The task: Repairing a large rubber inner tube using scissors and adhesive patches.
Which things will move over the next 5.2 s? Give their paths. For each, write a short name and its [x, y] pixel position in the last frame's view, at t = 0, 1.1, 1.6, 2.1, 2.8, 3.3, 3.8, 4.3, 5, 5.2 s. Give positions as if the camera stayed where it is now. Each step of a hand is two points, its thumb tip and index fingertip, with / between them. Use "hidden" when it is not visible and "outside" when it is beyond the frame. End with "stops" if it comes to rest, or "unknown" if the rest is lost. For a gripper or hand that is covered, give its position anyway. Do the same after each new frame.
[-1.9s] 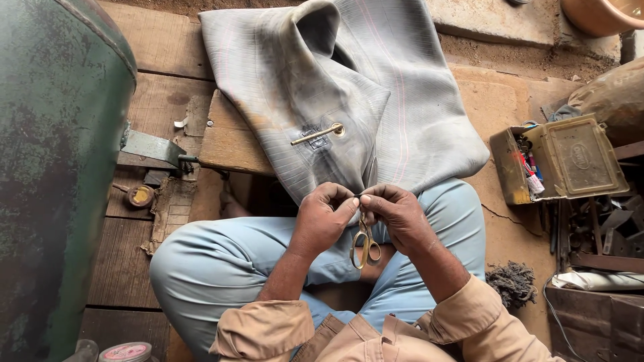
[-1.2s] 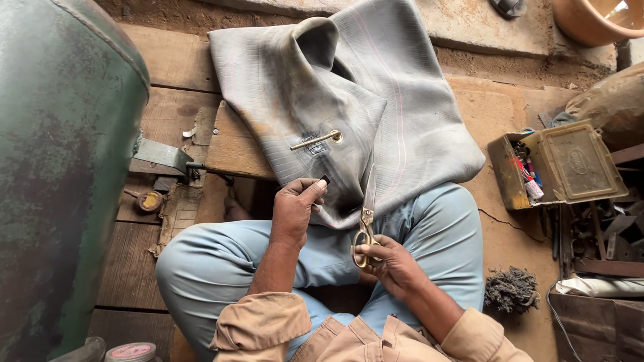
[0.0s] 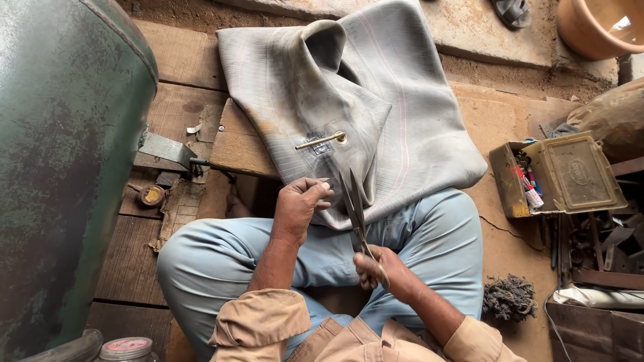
metal scissors with brass handles: [359, 227] [350, 220] [349, 222] [372, 205] [364, 189] stops
small black rubber patch: [329, 184] [337, 193] [334, 194] [315, 181] [340, 196] [334, 175] [328, 157] [323, 139] stops
left hand: [325, 182]/[328, 184] [336, 194]/[336, 196] [334, 195]/[335, 196] [309, 181]/[313, 183] [332, 191]/[334, 192] [330, 185]/[334, 188] [310, 126]/[308, 125] [318, 143]/[314, 137] [320, 149]/[307, 138] [318, 149]/[307, 140]
right hand: [356, 255]/[362, 267] [346, 245]/[357, 258] [345, 247]/[364, 260] [357, 232]/[383, 228] [348, 201]/[348, 193] [352, 185]/[354, 182] [348, 133]/[348, 132] [334, 134]/[333, 133] [331, 138]/[331, 136] [329, 137]/[329, 135]

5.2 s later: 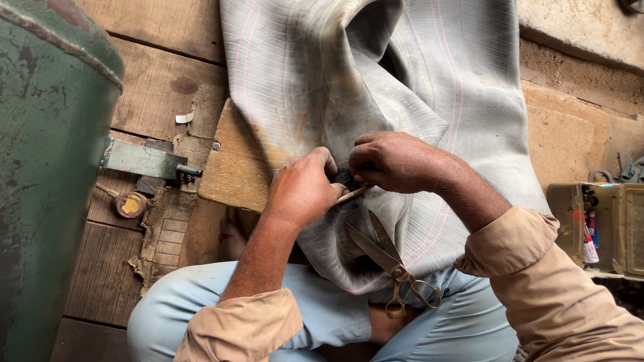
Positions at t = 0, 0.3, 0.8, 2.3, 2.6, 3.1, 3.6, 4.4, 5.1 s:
small black rubber patch: [343, 177] [343, 178] [343, 178] [339, 178] [338, 178] [348, 181] [343, 178] [335, 172] [329, 165]
left hand: [341, 191]/[328, 174] [340, 190]/[328, 175] [339, 189]/[325, 175] [334, 188]/[323, 169] [335, 188]/[322, 169] [346, 166]/[329, 168] [348, 170]/[325, 168] [338, 167]/[323, 169] [332, 148]/[314, 162]
right hand: [357, 178]/[357, 173] [355, 176]/[356, 171] [354, 174]/[356, 169] [352, 176]/[350, 165] [350, 175]/[348, 166] [375, 175]/[379, 167] [416, 235]/[418, 228] [410, 254]/[409, 246] [372, 246]/[374, 242]

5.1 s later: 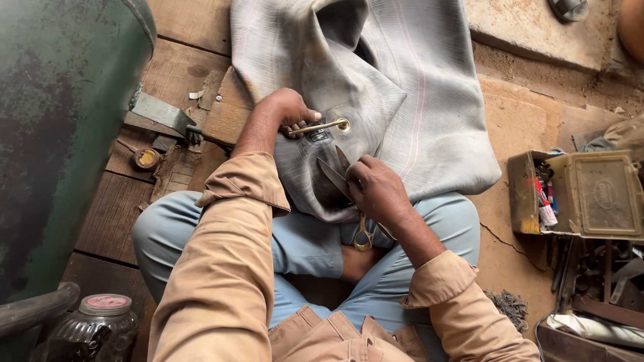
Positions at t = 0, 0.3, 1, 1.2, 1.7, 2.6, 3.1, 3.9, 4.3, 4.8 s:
metal scissors with brass handles: [349, 193] [349, 193] [349, 193] [349, 193] [349, 193] [349, 193] [349, 193] [348, 190] [362, 171] [355, 167]
left hand: [321, 116]/[305, 127] [322, 118]/[310, 127] [323, 120]/[310, 129] [325, 124]/[315, 127] [324, 130]/[310, 122] [321, 125]/[312, 127] [319, 125]/[313, 127] [312, 109]/[309, 126] [315, 126]/[312, 130] [320, 132]/[317, 133]
right hand: [350, 183]/[352, 178] [347, 148]/[348, 145] [327, 136]/[327, 132] [328, 136]/[325, 132] [327, 137]/[325, 133] [328, 141]/[328, 138] [331, 143]/[326, 138] [341, 196]/[350, 171] [350, 167]/[353, 147] [343, 156]/[342, 136]

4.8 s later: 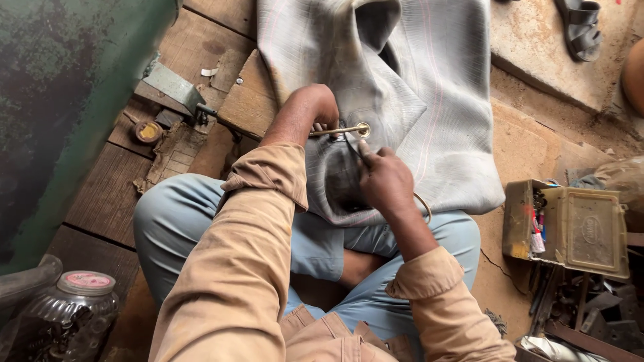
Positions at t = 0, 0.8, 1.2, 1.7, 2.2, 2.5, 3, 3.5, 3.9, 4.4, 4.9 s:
metal scissors with brass handles: [373, 175] [360, 174] [370, 168] [368, 162] [374, 166] [369, 164] [379, 169] [386, 174] [376, 168] [376, 177] [359, 176]
left hand: [335, 135]/[331, 135] [327, 134]/[322, 130] [337, 136]/[329, 121] [335, 139]/[330, 124] [339, 134]/[331, 127] [339, 131]/[332, 127] [331, 134]/[333, 130] [329, 129]/[330, 127] [340, 126]/[332, 123] [336, 124]/[330, 119] [336, 120]/[333, 121]
right hand: [360, 162]/[360, 142] [351, 167]/[351, 148] [362, 167]/[367, 144] [360, 165]/[361, 142] [366, 167]/[366, 146] [363, 167]/[362, 145] [373, 168]/[370, 150] [378, 166]/[374, 149] [370, 166]/[370, 148] [366, 170]/[364, 150] [356, 176]/[354, 154]

